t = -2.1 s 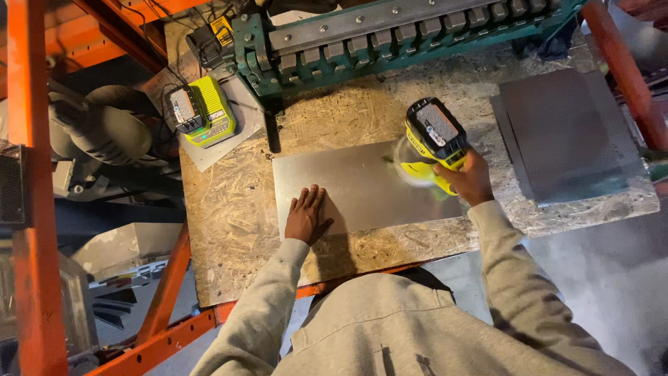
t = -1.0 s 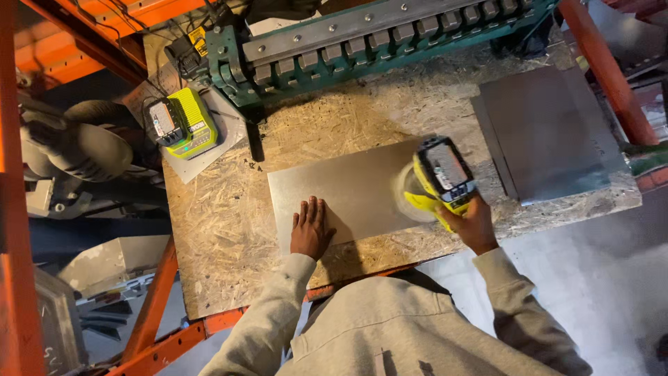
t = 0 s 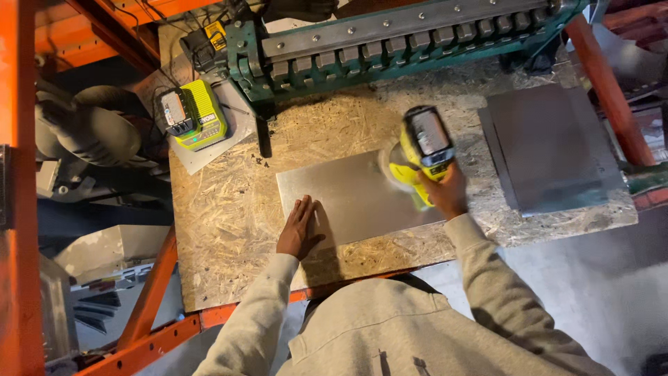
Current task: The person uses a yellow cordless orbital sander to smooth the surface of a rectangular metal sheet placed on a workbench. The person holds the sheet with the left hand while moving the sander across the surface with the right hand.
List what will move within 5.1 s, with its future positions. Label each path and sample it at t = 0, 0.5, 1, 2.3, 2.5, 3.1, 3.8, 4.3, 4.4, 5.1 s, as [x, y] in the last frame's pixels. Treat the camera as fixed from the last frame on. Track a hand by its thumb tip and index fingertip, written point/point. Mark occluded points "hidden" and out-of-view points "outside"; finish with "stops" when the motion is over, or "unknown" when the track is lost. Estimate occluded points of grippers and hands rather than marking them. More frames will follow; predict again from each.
yellow cordless orbital sander: [421, 154] [448, 142] [460, 172] [412, 159] [404, 159] [419, 194] [378, 179] [372, 156] [368, 152] [355, 183]
rectangular metal sheet: [371, 195] [374, 194] [374, 193] [377, 191] [377, 193] [379, 188] [384, 188] [382, 187] stops
left hand: [324, 238]/[317, 200] [326, 240]/[318, 200] [327, 237]/[319, 197] [332, 236]/[324, 196] [333, 237]/[325, 197] [336, 235]/[325, 196] [331, 244]/[328, 198] [333, 243]/[329, 200] [333, 243]/[329, 202] [325, 244]/[302, 207]
right hand: [420, 167]/[434, 158] [445, 156]/[458, 150] [454, 186]/[467, 205] [409, 179]/[424, 171] [401, 176]/[418, 166] [414, 218]/[432, 203] [378, 206]/[393, 196] [371, 179]/[385, 165] [368, 176]/[380, 161] [357, 210]/[373, 201]

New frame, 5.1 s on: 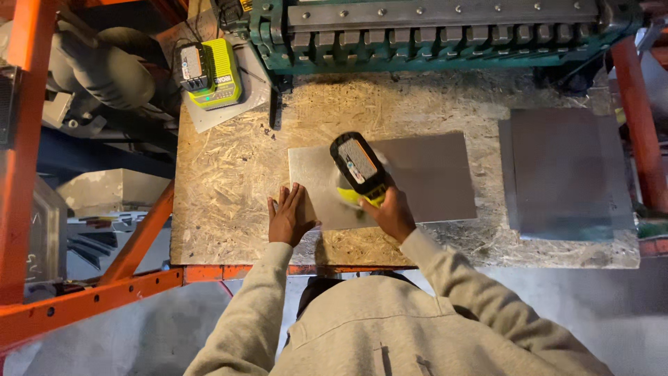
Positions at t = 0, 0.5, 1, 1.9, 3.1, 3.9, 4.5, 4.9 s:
yellow cordless orbital sander: [358, 172] [356, 188] [320, 185] [306, 165] [345, 138] [359, 191] [398, 186] [399, 188]
rectangular metal sheet: [381, 181] [381, 184] [377, 187] [370, 187] [377, 184] [376, 190] [375, 191] [370, 195]
left hand: [319, 228]/[302, 187] [310, 220]/[303, 184] [285, 226]/[272, 195] [276, 240]/[269, 218] [306, 228]/[297, 220] [312, 213]/[302, 197] [319, 221]/[298, 203] [316, 199]/[308, 177]
right hand: [354, 200]/[372, 195] [359, 217]/[371, 198] [321, 212]/[342, 204] [311, 189]/[326, 177] [343, 151]/[359, 149] [362, 218]/[375, 201] [397, 216]/[409, 198] [397, 215]/[415, 195]

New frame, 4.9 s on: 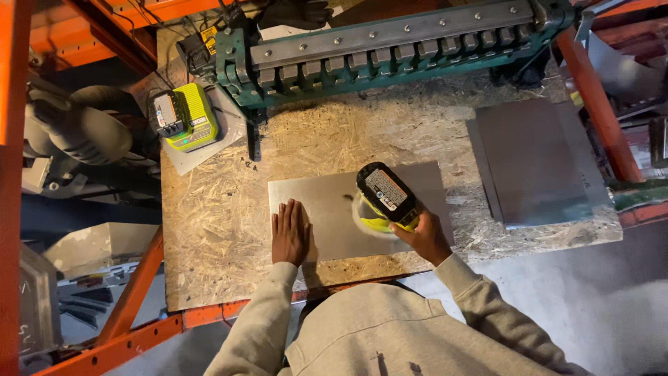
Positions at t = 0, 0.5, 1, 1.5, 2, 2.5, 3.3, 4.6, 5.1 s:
yellow cordless orbital sander: [385, 201] [373, 187] [400, 184] [424, 210] [442, 182] [456, 189] [414, 185] [495, 210] [548, 235]
rectangular metal sheet: [359, 212] [356, 209] [357, 210] [357, 210] [356, 207] [357, 206] [357, 206] [362, 208] [374, 201]
left hand: [308, 223]/[297, 204] [310, 224]/[296, 202] [312, 223]/[298, 201] [312, 223]/[299, 201] [314, 222]/[299, 201] [313, 222]/[299, 200] [316, 222]/[301, 199] [344, 205]/[336, 160] [350, 180]/[337, 181]
right hand: [388, 227]/[402, 205] [376, 213]/[391, 194] [397, 205]/[413, 189] [423, 234]/[438, 221] [436, 191]/[450, 197] [444, 209]/[466, 189] [408, 210]/[429, 198] [521, 246]/[528, 224] [572, 282]/[593, 282]

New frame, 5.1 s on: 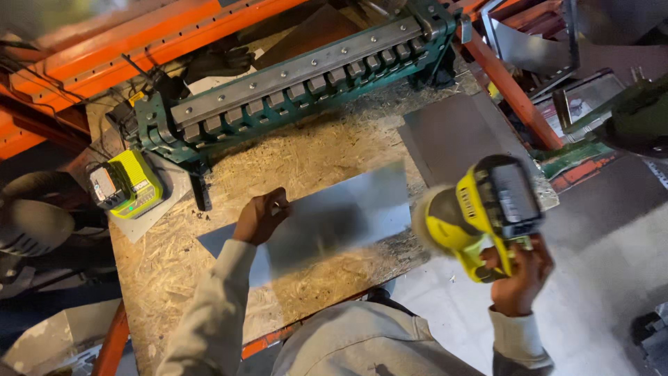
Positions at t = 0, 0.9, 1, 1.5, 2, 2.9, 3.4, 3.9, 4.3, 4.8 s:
yellow cordless orbital sander: [482, 216] [468, 204] [454, 203] [411, 202] [394, 208] [377, 187] [376, 161] [358, 157] [336, 168] [350, 206]
left hand: [292, 208]/[280, 212] [311, 269]/[320, 252] [324, 262]/[326, 251] [316, 252]/[312, 233] [308, 253]/[289, 227] [298, 249]/[257, 227] [298, 251]/[261, 227] stops
right hand: [512, 254]/[529, 250] [488, 240]/[497, 239] [478, 232]/[499, 221] [427, 216]/[439, 205] [409, 221]/[421, 201] [376, 202]/[389, 191] [373, 172]/[384, 167] [360, 168]/[372, 158] [342, 185]/[356, 179] [352, 226]/[364, 214]

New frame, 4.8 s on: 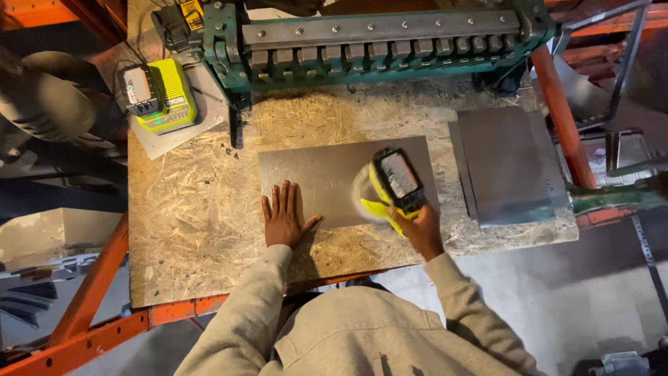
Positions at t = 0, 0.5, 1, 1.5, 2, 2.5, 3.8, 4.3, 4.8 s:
yellow cordless orbital sander: [390, 189] [378, 191] [354, 167] [350, 147] [341, 163] [332, 204] [294, 149] [288, 162] [299, 203]
rectangular metal sheet: [348, 185] [351, 186] [350, 189] [353, 187] [356, 192] [356, 195] [361, 189] stops
left hand: [322, 219]/[294, 184] [320, 219]/[294, 185] [319, 220]/[294, 186] [320, 221]/[296, 188] [305, 232]/[296, 197] [279, 233]/[282, 209] [276, 247]/[286, 227] [282, 258]/[290, 233] [245, 243]/[247, 230]
right hand: [388, 210]/[401, 201] [377, 212]/[389, 199] [349, 188]/[366, 181] [349, 170]/[365, 163] [344, 176]/[358, 172] [337, 230]/[351, 220] [296, 165]/[313, 162] [284, 186]/[308, 183] [300, 231]/[319, 218]

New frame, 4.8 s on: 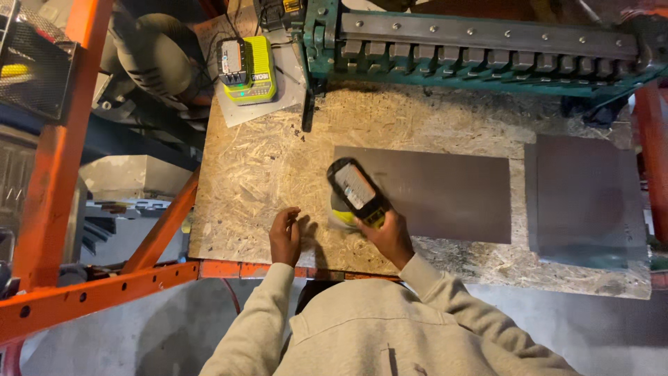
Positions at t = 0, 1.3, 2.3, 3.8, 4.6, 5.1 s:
yellow cordless orbital sander: [355, 195] [398, 148] [407, 213] [449, 201] [446, 232] [424, 237]
rectangular metal sheet: [422, 194] [434, 199] [434, 205] [434, 207] [425, 211] [419, 209]
left hand: [294, 222]/[299, 210] [342, 226]/[341, 206] [348, 224]/[340, 194] [353, 234]/[336, 204] [344, 236]/[326, 205] [339, 235]/[320, 205]
right hand: [351, 222]/[371, 214] [394, 170]/[413, 166] [409, 240]/[421, 232] [436, 227]/[454, 217] [438, 257]/[455, 245] [424, 269]/[440, 251]

